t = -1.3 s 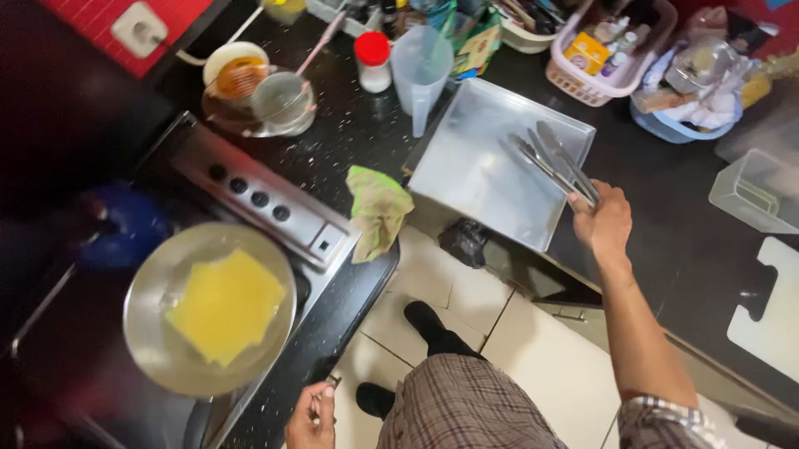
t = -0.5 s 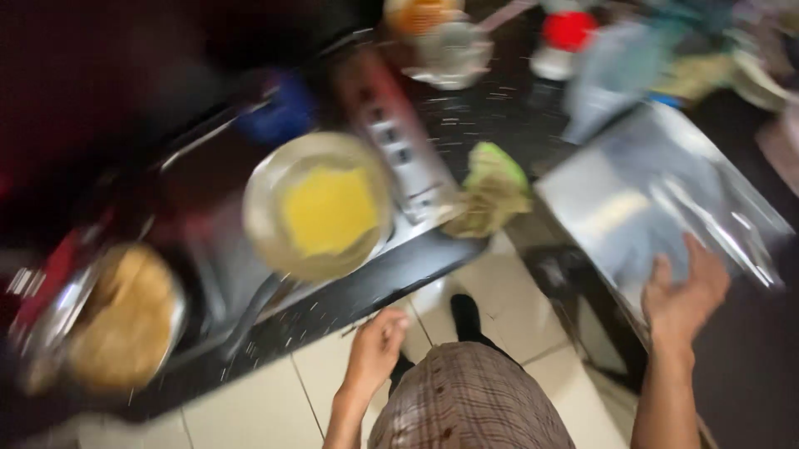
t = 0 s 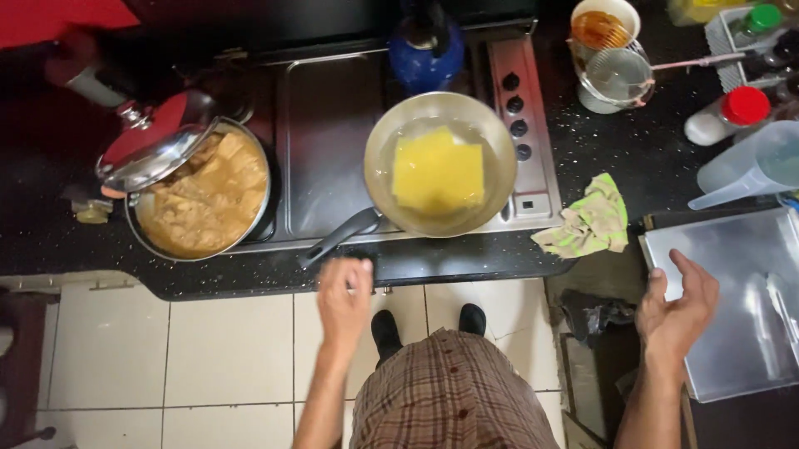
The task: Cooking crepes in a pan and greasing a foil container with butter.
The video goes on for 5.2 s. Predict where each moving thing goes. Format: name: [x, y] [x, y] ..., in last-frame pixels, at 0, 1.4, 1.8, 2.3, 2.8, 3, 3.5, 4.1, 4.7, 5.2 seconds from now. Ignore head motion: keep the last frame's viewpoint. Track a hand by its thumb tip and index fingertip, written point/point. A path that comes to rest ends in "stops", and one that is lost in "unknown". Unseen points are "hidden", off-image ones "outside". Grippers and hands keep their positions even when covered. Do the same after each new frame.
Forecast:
left hand: [368, 265]/[361, 278] [365, 256]/[347, 252] [369, 255]/[352, 249] [372, 251]/[356, 244] [372, 254]/[352, 231] [361, 274]/[335, 248] [414, 269]/[398, 242] [446, 277]/[451, 267] [562, 404]/[576, 406] outside
right hand: [659, 275]/[671, 263] [616, 274]/[622, 261] [616, 276]/[623, 260] [598, 262]/[603, 246] [612, 271]/[617, 254] [638, 284]/[646, 268] [705, 315]/[709, 303] outside outside outside

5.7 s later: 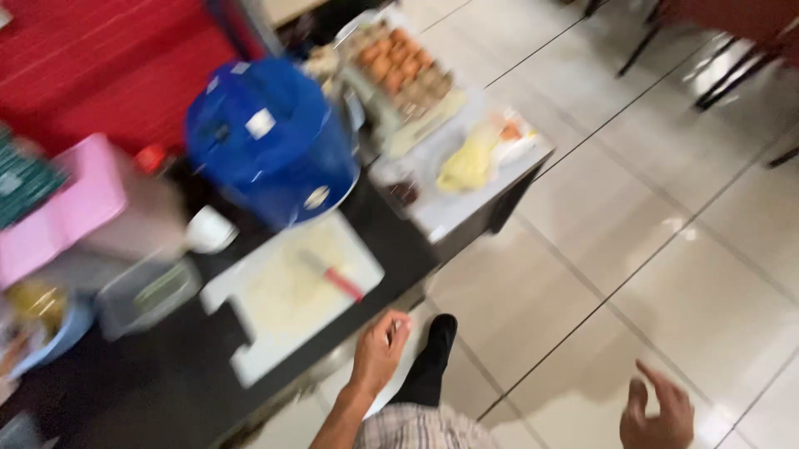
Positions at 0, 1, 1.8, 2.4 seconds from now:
left hand: [406, 325]/[404, 322] [570, 129]/[567, 132] outside outside
right hand: [635, 380]/[639, 368] outside outside outside

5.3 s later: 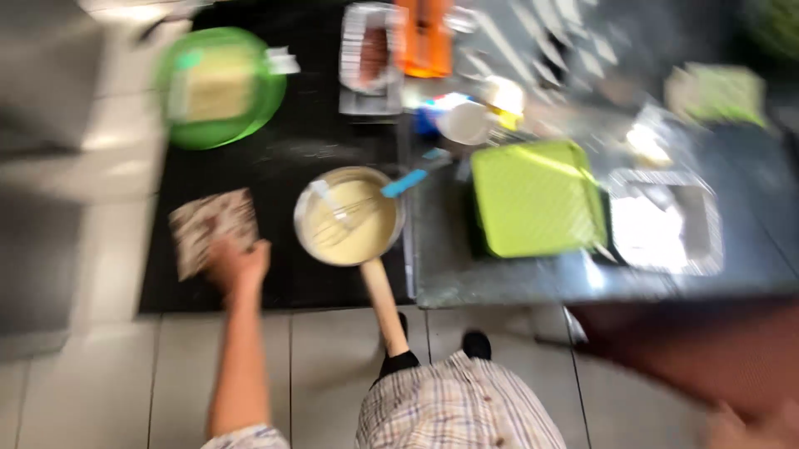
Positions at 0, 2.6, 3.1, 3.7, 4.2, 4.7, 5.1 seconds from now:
brown floral potholder: [213, 231] [727, 160] stops
steel saucepan with wooden handle: [350, 217] hidden [739, 130] [750, 153] [785, 142] [791, 138] [791, 138]
whisk with blue handle: [387, 192] hidden [791, 156] outside stops
metal spoon: [332, 203] hidden [780, 93] [769, 120] stops
butter in clear plastic wrap: [649, 140] [649, 140] [649, 140] [649, 140] [649, 140] [647, 138] [621, 152]

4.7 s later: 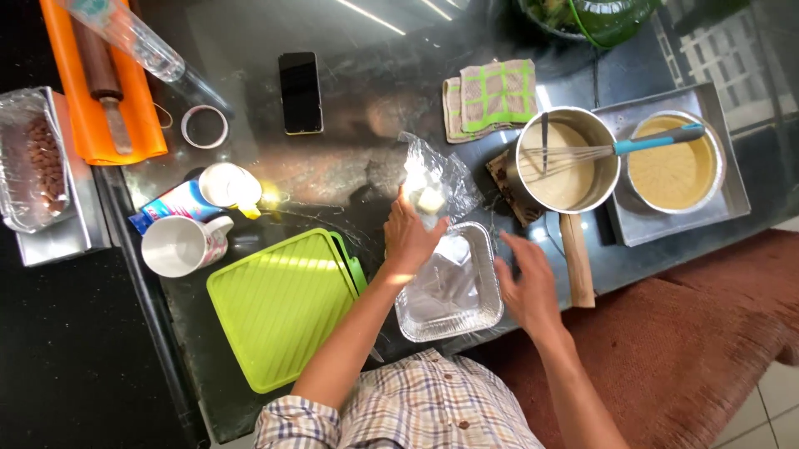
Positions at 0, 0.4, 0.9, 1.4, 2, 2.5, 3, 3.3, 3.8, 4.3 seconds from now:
butter in clear plastic wrap: [432, 190] [428, 189] [430, 173] [445, 192] [438, 237] [431, 300] [383, 334] [185, 381] [209, 369] [199, 383]
left hand: [446, 220]/[401, 184] [414, 197]/[394, 179] [416, 187]/[414, 172] [430, 221]/[433, 195] [419, 224]/[429, 216] [414, 298]/[418, 279] [376, 357]/[360, 347] [173, 386]/[169, 386] [202, 378]/[182, 372] [204, 398]/[155, 414]
right hand: [497, 258]/[505, 231] [456, 201]/[471, 177] [440, 186]/[440, 175] [458, 203]/[455, 198] [455, 278]/[469, 221] [436, 300]/[430, 285] [385, 334]/[382, 329] [395, 311]/[384, 287] [425, 294]/[416, 280] [432, 293]/[425, 279]

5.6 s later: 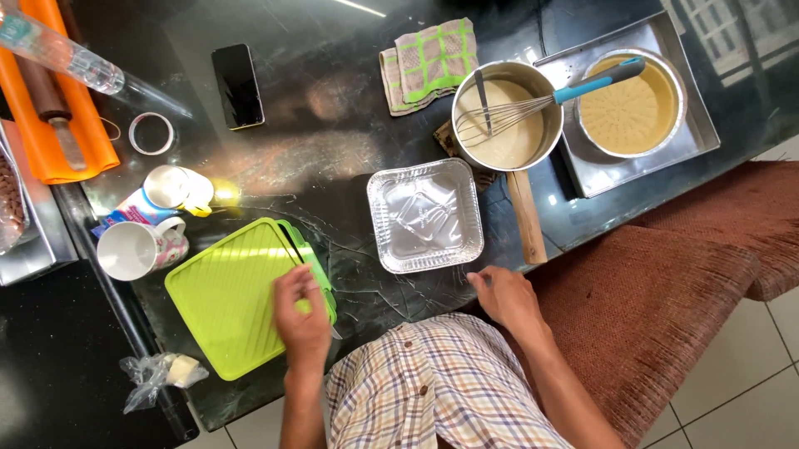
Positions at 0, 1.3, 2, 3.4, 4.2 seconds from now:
steel saucepan with wooden handle: [506, 116] [503, 132] stops
whisk with blue handle: [553, 99] [553, 99] [541, 122] [554, 116] [554, 116]
metal spoon: [483, 100] [483, 100] [483, 100] [535, 135] [548, 173]
square foil container: [424, 216] [408, 224] [410, 222] [421, 220] [421, 220]
left hand: [314, 281]/[309, 266] [369, 267]/[366, 265] [371, 272]/[361, 262] [366, 276]/[352, 263] [416, 205]/[414, 185]
right hand: [474, 272]/[485, 267] [505, 255]/[534, 219] [546, 109]/[551, 93] [549, 123]/[552, 127] [557, 186]/[556, 181]

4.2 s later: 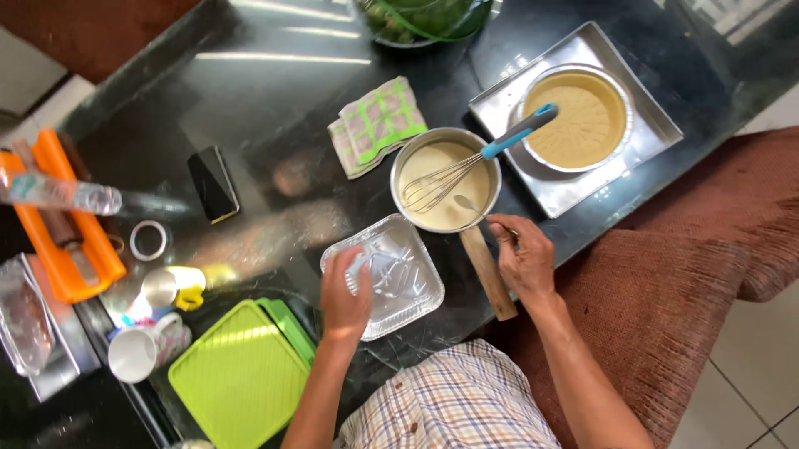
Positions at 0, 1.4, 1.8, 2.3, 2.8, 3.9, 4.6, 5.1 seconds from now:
whisk with blue handle: [483, 155] [374, 189] [345, 153] [338, 141] [341, 144] [398, 152] [422, 158] [398, 174]
metal spoon: [482, 213] [447, 157] [441, 139] [413, 183] [415, 170] [486, 172] [500, 171] [479, 186]
left hand: [366, 266]/[360, 248] [374, 200]/[380, 189] [328, 169]/[325, 146] [323, 152]/[319, 134] [326, 155]/[322, 138] [395, 151]/[394, 145] [428, 165]/[431, 154] [396, 172]/[395, 164]
right hand: [493, 224]/[493, 218] [454, 155]/[449, 150] [453, 136]/[453, 132] [429, 183]/[422, 177] [434, 181]/[424, 174] [493, 179]/[494, 174] [518, 180]/[516, 173] [492, 193]/[491, 187]

